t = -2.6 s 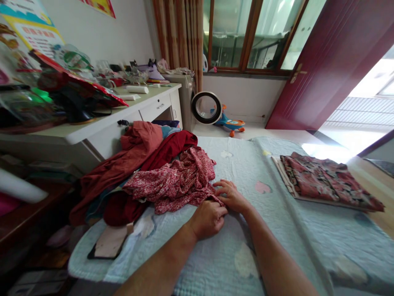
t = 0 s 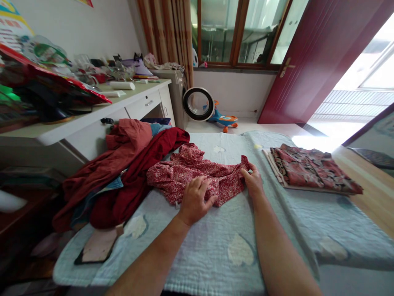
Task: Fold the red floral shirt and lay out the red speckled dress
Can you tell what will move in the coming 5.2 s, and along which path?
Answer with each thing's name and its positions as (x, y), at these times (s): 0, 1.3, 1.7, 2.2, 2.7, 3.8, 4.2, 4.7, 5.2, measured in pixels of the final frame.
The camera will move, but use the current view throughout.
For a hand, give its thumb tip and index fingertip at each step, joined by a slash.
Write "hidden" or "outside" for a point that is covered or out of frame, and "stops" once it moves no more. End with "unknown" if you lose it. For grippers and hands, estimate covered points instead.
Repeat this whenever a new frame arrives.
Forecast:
left hand: (214, 195)/(211, 181) (209, 225)/(208, 211) (205, 195)/(207, 191) (176, 172)/(173, 168) (175, 172)/(173, 164) (180, 174)/(178, 164) (178, 177)/(180, 166) (182, 178)/(182, 165) (194, 183)/(195, 173)
right hand: (242, 170)/(244, 163) (245, 178)/(239, 170) (243, 183)/(235, 170) (243, 173)/(241, 173) (250, 170)/(250, 167) (252, 168)/(251, 166) (251, 167)/(254, 163) (209, 183)/(207, 176) (226, 174)/(224, 171)

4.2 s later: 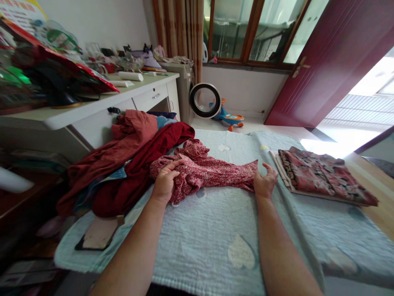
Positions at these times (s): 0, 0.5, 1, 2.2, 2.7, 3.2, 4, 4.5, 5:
red speckled dress: (198, 171) (199, 171) (201, 170) (202, 172) (201, 172) (214, 175) (202, 165) (210, 170) (205, 168)
left hand: (181, 173)/(185, 161) (185, 173)/(186, 160) (198, 179)/(200, 170) (166, 164)/(164, 162) (183, 182)/(184, 172) (192, 176)/(194, 171) (195, 180)/(191, 158) (179, 167)/(175, 156) (186, 172)/(176, 154)
right hand: (257, 168)/(260, 164) (212, 181)/(210, 174) (231, 173)/(228, 170) unknown

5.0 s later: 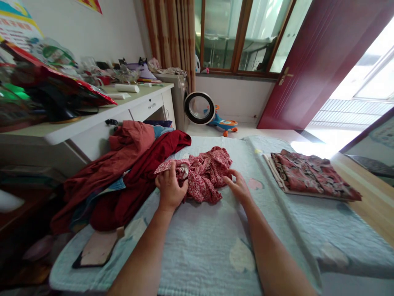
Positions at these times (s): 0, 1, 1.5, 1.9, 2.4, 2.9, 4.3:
red speckled dress: (203, 173) (206, 182) (205, 178) (208, 190) (206, 191) (212, 192) (219, 195)
left hand: (184, 179)/(174, 161) (170, 175)/(166, 164) (221, 209)/(221, 192) (179, 180)/(185, 180) (155, 178)/(159, 173) (202, 194)/(206, 190) (206, 205)/(209, 207)

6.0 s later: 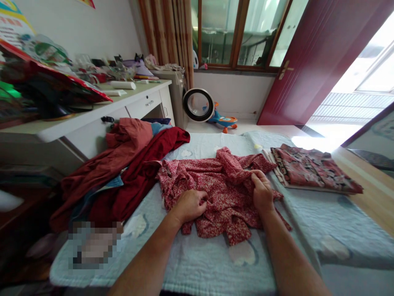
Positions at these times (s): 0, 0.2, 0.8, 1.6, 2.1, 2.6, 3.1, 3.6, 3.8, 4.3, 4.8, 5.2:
left hand: (204, 204)/(207, 204) (205, 203)/(208, 204) (198, 184)/(200, 185) (174, 171)/(175, 170) (172, 177)/(168, 161) (175, 185)/(183, 181) (175, 183)/(183, 179) (174, 183)/(182, 171) (177, 186)/(186, 172) (179, 180)/(186, 170) (176, 172)/(177, 169) (201, 191)/(202, 176)
right hand: (251, 174)/(247, 174) (252, 176)/(248, 181) (233, 196)/(235, 199) (230, 189)/(228, 193) (228, 193)/(223, 190) (204, 207)/(201, 202) (199, 208)/(198, 206) (197, 213)/(190, 208) (216, 196)/(213, 193) (231, 188)/(233, 185) (230, 195)/(231, 198) (215, 200)/(214, 180)

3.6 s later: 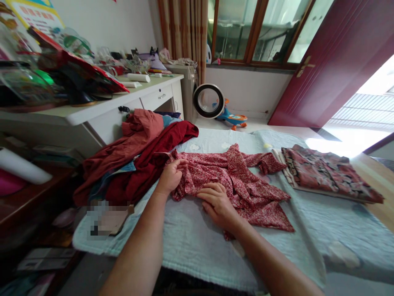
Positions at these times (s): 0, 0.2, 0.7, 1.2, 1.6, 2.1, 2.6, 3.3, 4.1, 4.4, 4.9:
left hand: (181, 173)/(189, 163) (185, 176)/(194, 163) (187, 170)/(194, 162) (184, 162)/(185, 160) (208, 182)/(209, 168) (199, 179)/(202, 180) (193, 182)/(199, 174) (194, 177)/(195, 168) (167, 193)/(171, 182) (172, 173)/(175, 169) (202, 147)/(200, 136)
right hand: (203, 202)/(195, 197) (222, 188)/(219, 185) (238, 182)/(240, 180) (236, 188)/(236, 192) (220, 192)/(221, 173) (243, 181)/(242, 179) (265, 180)/(266, 178) (229, 191)/(227, 186) (236, 190)/(230, 189) (233, 197)/(232, 200) (232, 209)/(222, 193)

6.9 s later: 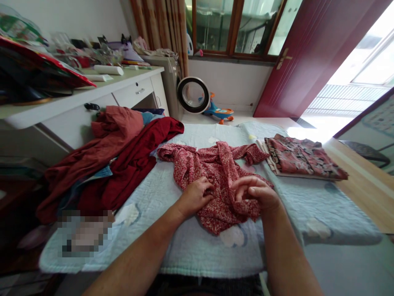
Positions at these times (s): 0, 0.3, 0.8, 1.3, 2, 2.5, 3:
left hand: (212, 197)/(216, 193) (211, 194)/(213, 193) (211, 189)/(214, 186) (213, 186)/(214, 183) (211, 185)/(211, 183) (211, 184)/(213, 182) (210, 184)/(216, 178)
right hand: (248, 188)/(234, 185) (234, 177)/(231, 176) (225, 180)/(218, 181) (221, 181)/(218, 182) (218, 186)/(214, 186) (216, 185)/(211, 185) (217, 185)/(210, 182)

